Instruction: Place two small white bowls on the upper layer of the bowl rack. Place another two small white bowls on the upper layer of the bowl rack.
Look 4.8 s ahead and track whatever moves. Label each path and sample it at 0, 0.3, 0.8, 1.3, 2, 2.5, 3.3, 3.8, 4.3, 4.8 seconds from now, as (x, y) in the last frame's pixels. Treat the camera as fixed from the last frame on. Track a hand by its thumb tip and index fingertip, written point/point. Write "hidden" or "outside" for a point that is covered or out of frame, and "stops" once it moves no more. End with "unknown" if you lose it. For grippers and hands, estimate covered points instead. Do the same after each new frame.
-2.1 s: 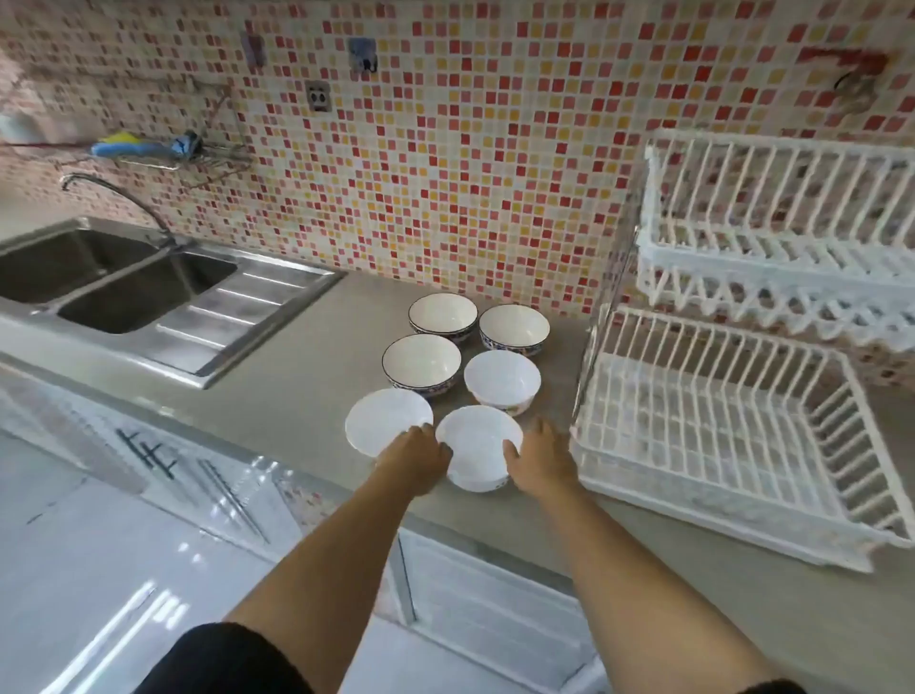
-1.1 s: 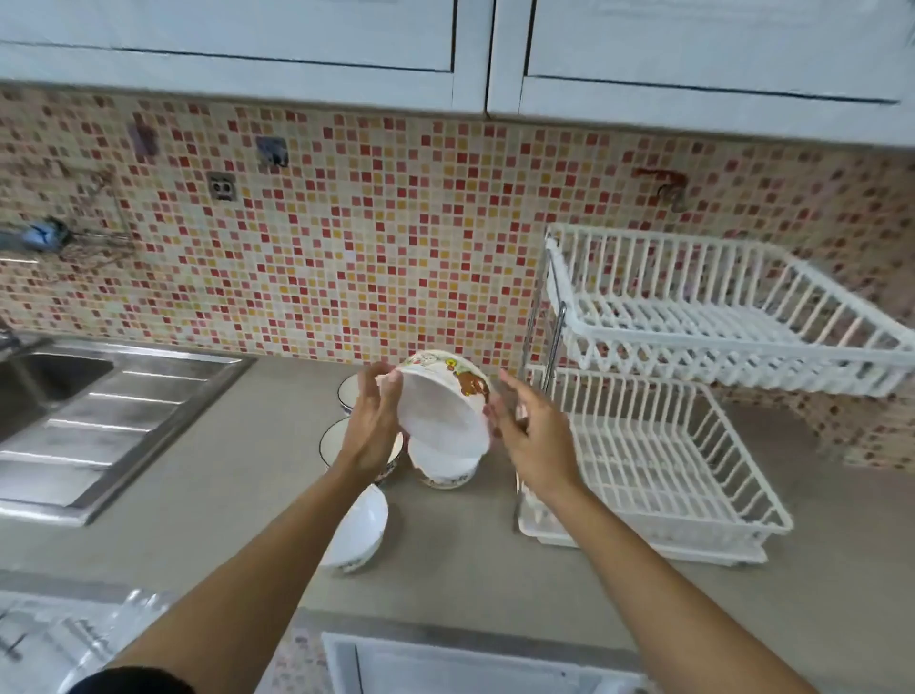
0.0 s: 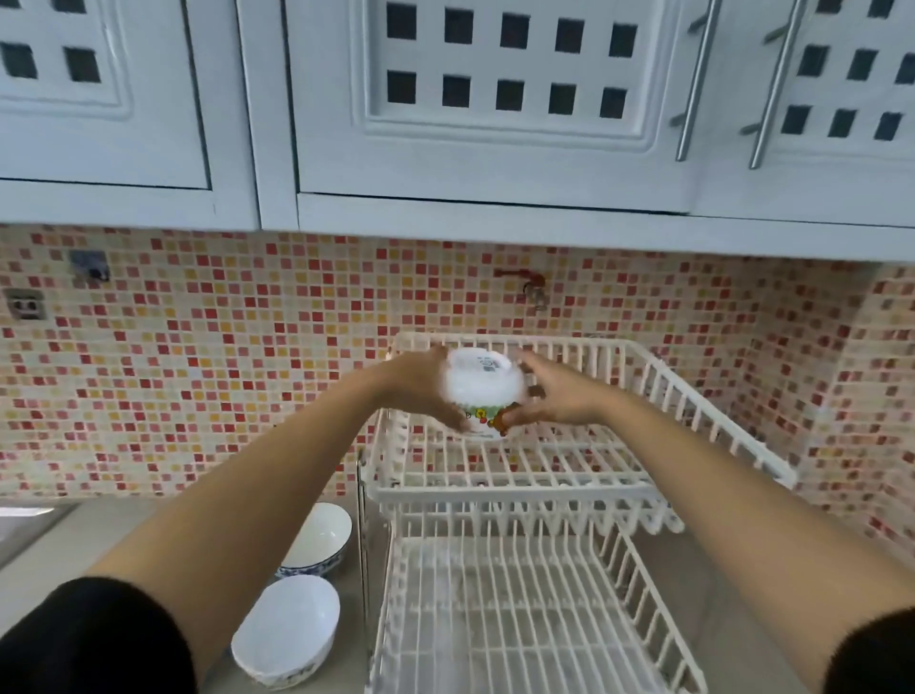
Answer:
white bowl with cartoon print: (482, 391) (474, 409) (469, 427) (469, 427) (469, 427) (469, 427) (469, 427) (469, 427) hidden hidden
white bowl with cartoon print: outside outside outside outside outside (178, 544) (472, 350) (479, 401) (471, 411) (468, 410)
left hand: (470, 433)/(451, 358) (464, 443)/(445, 368) (411, 362)/(397, 321) (63, 598)/(34, 595) outside (86, 568)/(99, 547) (467, 358)/(448, 321) (488, 418)/(465, 382) (461, 377)/(414, 322) (209, 470)/(197, 430)
right hand: (495, 427)/(497, 359) (491, 442)/(480, 381) (455, 378)/(452, 313) (101, 581)/(141, 523) outside (232, 555)/(251, 483) (488, 390)/(515, 310) (499, 435)/(503, 366) (481, 417)/(498, 344) (226, 453)/(264, 387)

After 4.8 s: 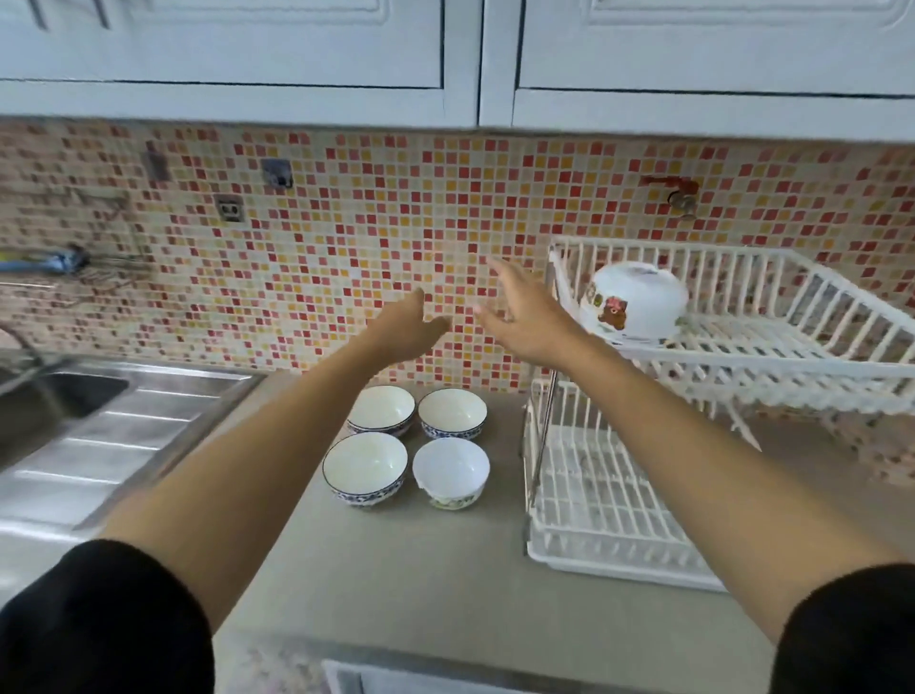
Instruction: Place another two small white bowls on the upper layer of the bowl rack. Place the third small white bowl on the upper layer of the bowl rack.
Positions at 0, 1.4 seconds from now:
white bowl with cartoon print: (450, 472) (442, 436)
left hand: (451, 323)/(427, 298) (405, 407)/(393, 424)
right hand: (471, 309)/(486, 264) (464, 422)/(479, 421)

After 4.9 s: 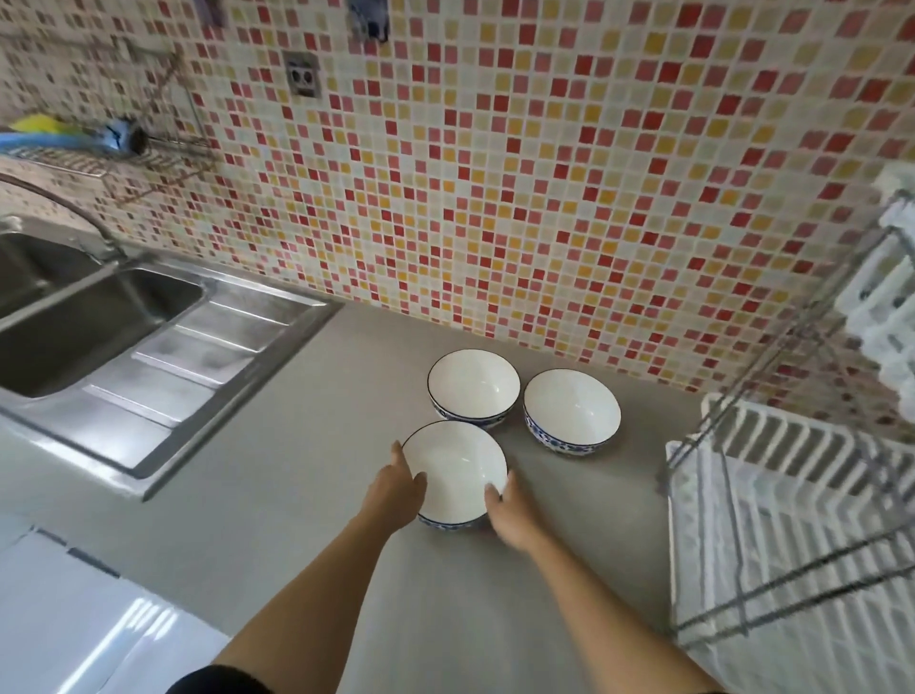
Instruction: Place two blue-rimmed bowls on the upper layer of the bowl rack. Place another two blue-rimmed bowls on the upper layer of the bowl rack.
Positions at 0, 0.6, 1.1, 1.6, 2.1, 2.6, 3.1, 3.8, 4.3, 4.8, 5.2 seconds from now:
blue-rimmed floral bowl: (453, 474) (452, 500) hidden hidden hidden outside outside outside stops
left hand: (419, 471)/(388, 441) (385, 448)/(399, 460) unknown
right hand: (485, 485)/(495, 474) (513, 512)/(509, 465) unknown

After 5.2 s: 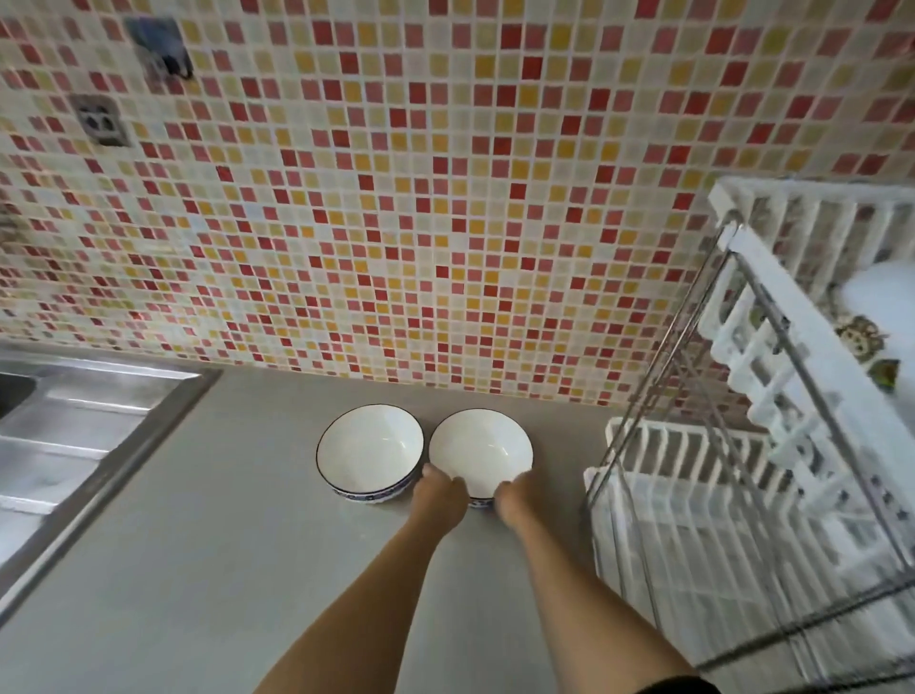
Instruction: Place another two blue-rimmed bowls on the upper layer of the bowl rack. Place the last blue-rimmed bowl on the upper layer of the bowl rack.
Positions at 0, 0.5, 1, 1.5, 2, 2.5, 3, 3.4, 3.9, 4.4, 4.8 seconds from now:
blue-rimmed floral bowl: (480, 455) (460, 517) (342, 552) hidden hidden outside outside outside outside stops
left hand: (454, 482)/(433, 477) (414, 531)/(400, 520) (29, 624)/(149, 544) unknown
right hand: (504, 486)/(524, 478) (512, 567)/(510, 528) (459, 648)/(471, 586) unknown

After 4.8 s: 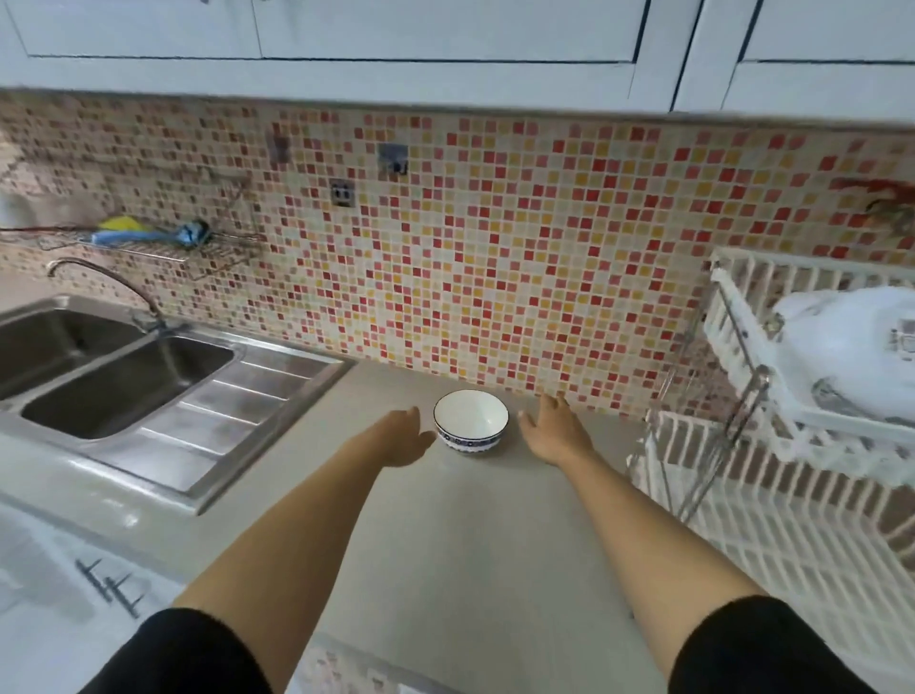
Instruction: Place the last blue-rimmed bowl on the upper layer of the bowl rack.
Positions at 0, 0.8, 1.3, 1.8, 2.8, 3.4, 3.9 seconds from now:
blue-rimmed patterned bowl: (470, 421) (472, 422) (463, 420) (550, 329) outside outside outside
left hand: (431, 426)/(410, 404) (454, 422)/(429, 415) (425, 380)/(427, 397) (468, 254)/(469, 272) outside outside outside
right hand: (521, 409)/(541, 396) (496, 437)/(501, 430) (495, 429)/(501, 402) (706, 305)/(638, 301) outside outside outside

